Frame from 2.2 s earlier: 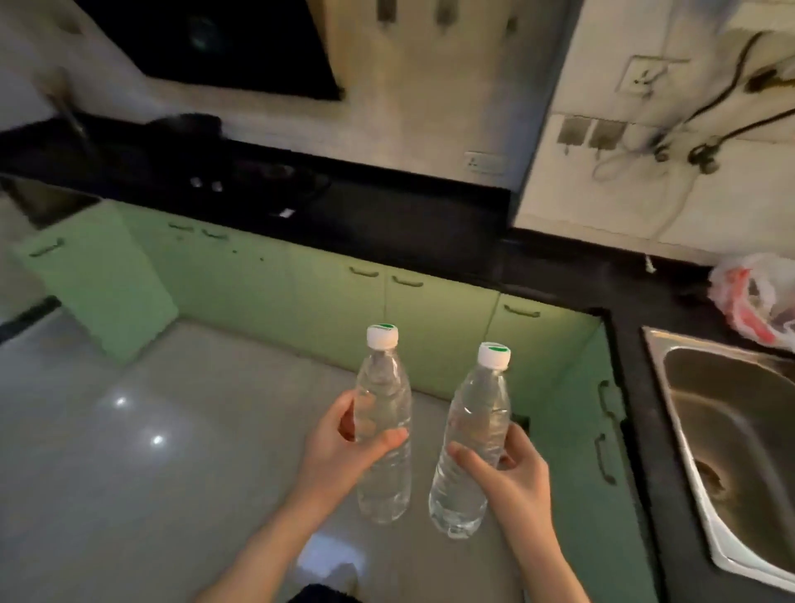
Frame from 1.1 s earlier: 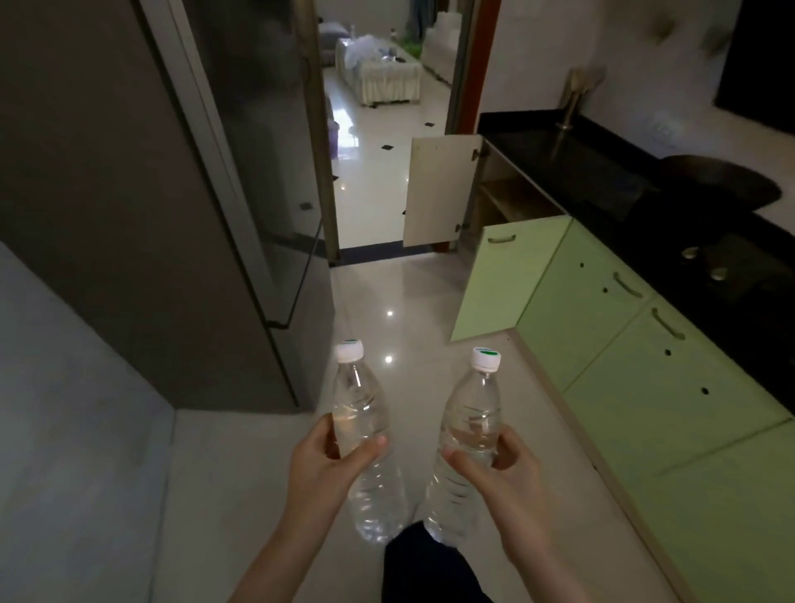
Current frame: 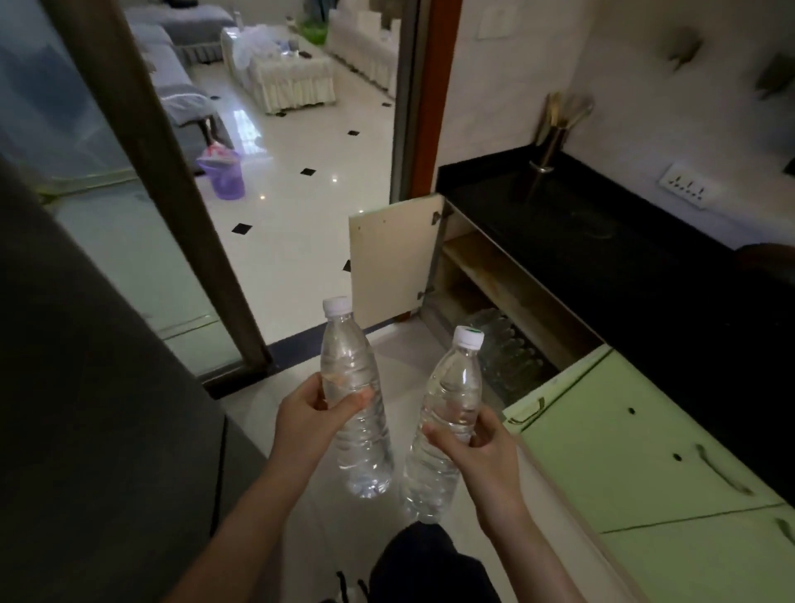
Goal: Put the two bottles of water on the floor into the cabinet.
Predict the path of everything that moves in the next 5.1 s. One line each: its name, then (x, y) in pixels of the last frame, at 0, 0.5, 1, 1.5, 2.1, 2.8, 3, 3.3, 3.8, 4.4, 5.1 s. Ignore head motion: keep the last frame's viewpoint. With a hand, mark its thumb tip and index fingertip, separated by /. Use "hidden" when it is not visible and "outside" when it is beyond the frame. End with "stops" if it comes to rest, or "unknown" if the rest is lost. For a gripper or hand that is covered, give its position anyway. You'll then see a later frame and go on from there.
clear water bottle with white cap: (355, 403) (410, 269) (452, 272) (464, 335) (497, 346) (505, 351) stops
clear water bottle with white cap: (445, 426) (469, 269) (489, 275) (484, 341) (497, 359) (499, 364) (499, 365) (499, 366) (505, 360) (510, 356) (509, 351)
left hand: (368, 396)/(358, 381) (422, 261)/(417, 255) (463, 266)/(459, 266) (473, 333)/(470, 334) (505, 344)/(501, 345) (515, 349)/(505, 345) (515, 351)/(511, 346) (504, 354)/(504, 350) (502, 358)/(508, 350) (489, 340)/(495, 334) (486, 341)/(494, 332)
right hand: (427, 434)/(443, 413) (455, 280)/(469, 275) (479, 283)/(488, 285) (480, 343)/(485, 345) (501, 358)/(504, 360) (503, 365)/(507, 366) (504, 367)/(507, 367) (503, 367)/(506, 367) (510, 358)/(511, 362) (512, 354)/(514, 361) (507, 356)/(519, 354)

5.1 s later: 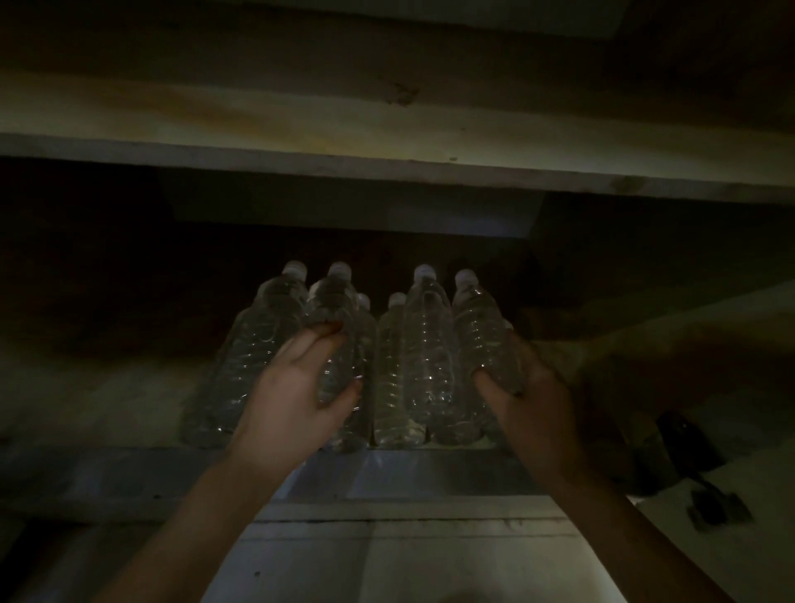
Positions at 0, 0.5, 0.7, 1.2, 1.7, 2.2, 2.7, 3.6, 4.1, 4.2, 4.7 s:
clear water bottle with white cap: (431, 346) (428, 345) (417, 343) (380, 350) (382, 341) stops
clear water bottle with white cap: (484, 348) (478, 348) (478, 348) (478, 348) (478, 348) (481, 346) (436, 353) (436, 346) stops
left hand: (354, 386)/(347, 336) (322, 383)/(304, 342) (322, 385)/(303, 344) (320, 386)/(306, 344) (318, 391)/(306, 339) (317, 391)/(301, 342) (318, 392)/(302, 343) (317, 392)/(303, 342) (307, 430)/(293, 375) (303, 479)/(292, 422) unknown
right hand: (472, 367)/(482, 326) (394, 363)/(442, 350) (383, 373)/(424, 331) (351, 401)/(382, 337) (367, 385)/(392, 323) (454, 386)/(485, 327) (417, 395)/(435, 343) (413, 406)/(443, 343) (417, 446)/(447, 378) (421, 491)/(443, 420) unknown

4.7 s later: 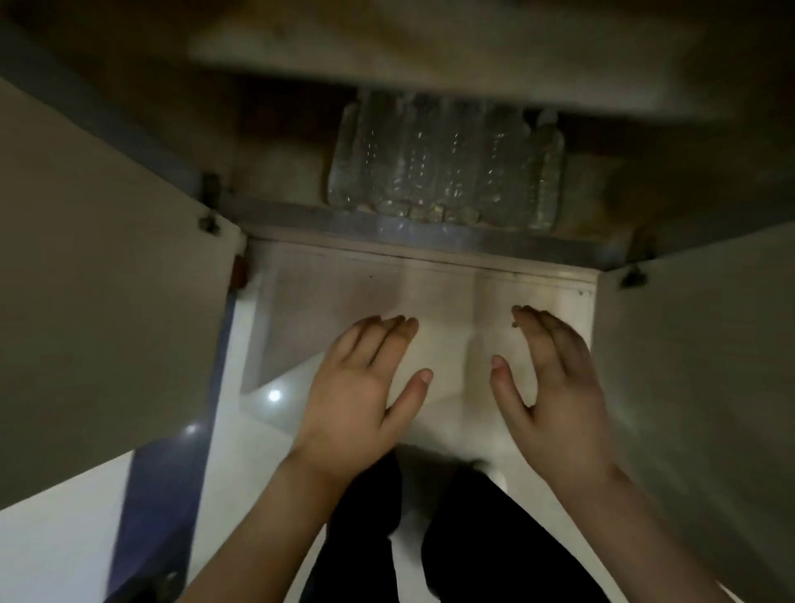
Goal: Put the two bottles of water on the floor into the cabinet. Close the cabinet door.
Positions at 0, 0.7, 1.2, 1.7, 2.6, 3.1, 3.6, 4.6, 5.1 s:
light green cabinet door: (702, 392) (702, 392) (783, 420) (707, 385) (683, 136) outside outside stops
light green cabinet door: (106, 311) (106, 311) (106, 311) (106, 311) (106, 311) (106, 311) (106, 311) (106, 311) (92, 287)

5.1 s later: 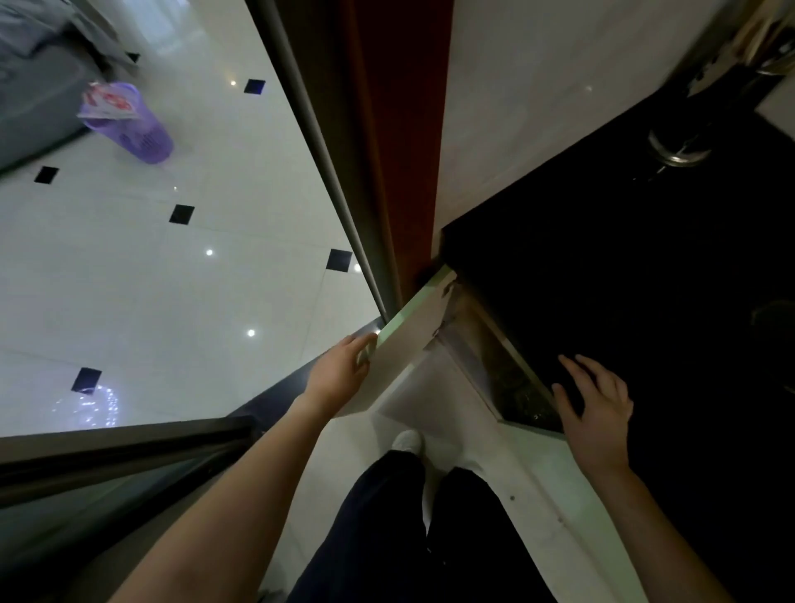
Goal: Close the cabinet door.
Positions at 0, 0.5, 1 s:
light green cabinet door: (397, 343) (465, 383) (502, 371)
left hand: (370, 356)/(375, 331) (479, 411)/(467, 376) (527, 396)/(507, 365)
right hand: (560, 385)/(566, 361) (592, 421)/(602, 392) (590, 422)/(601, 391)

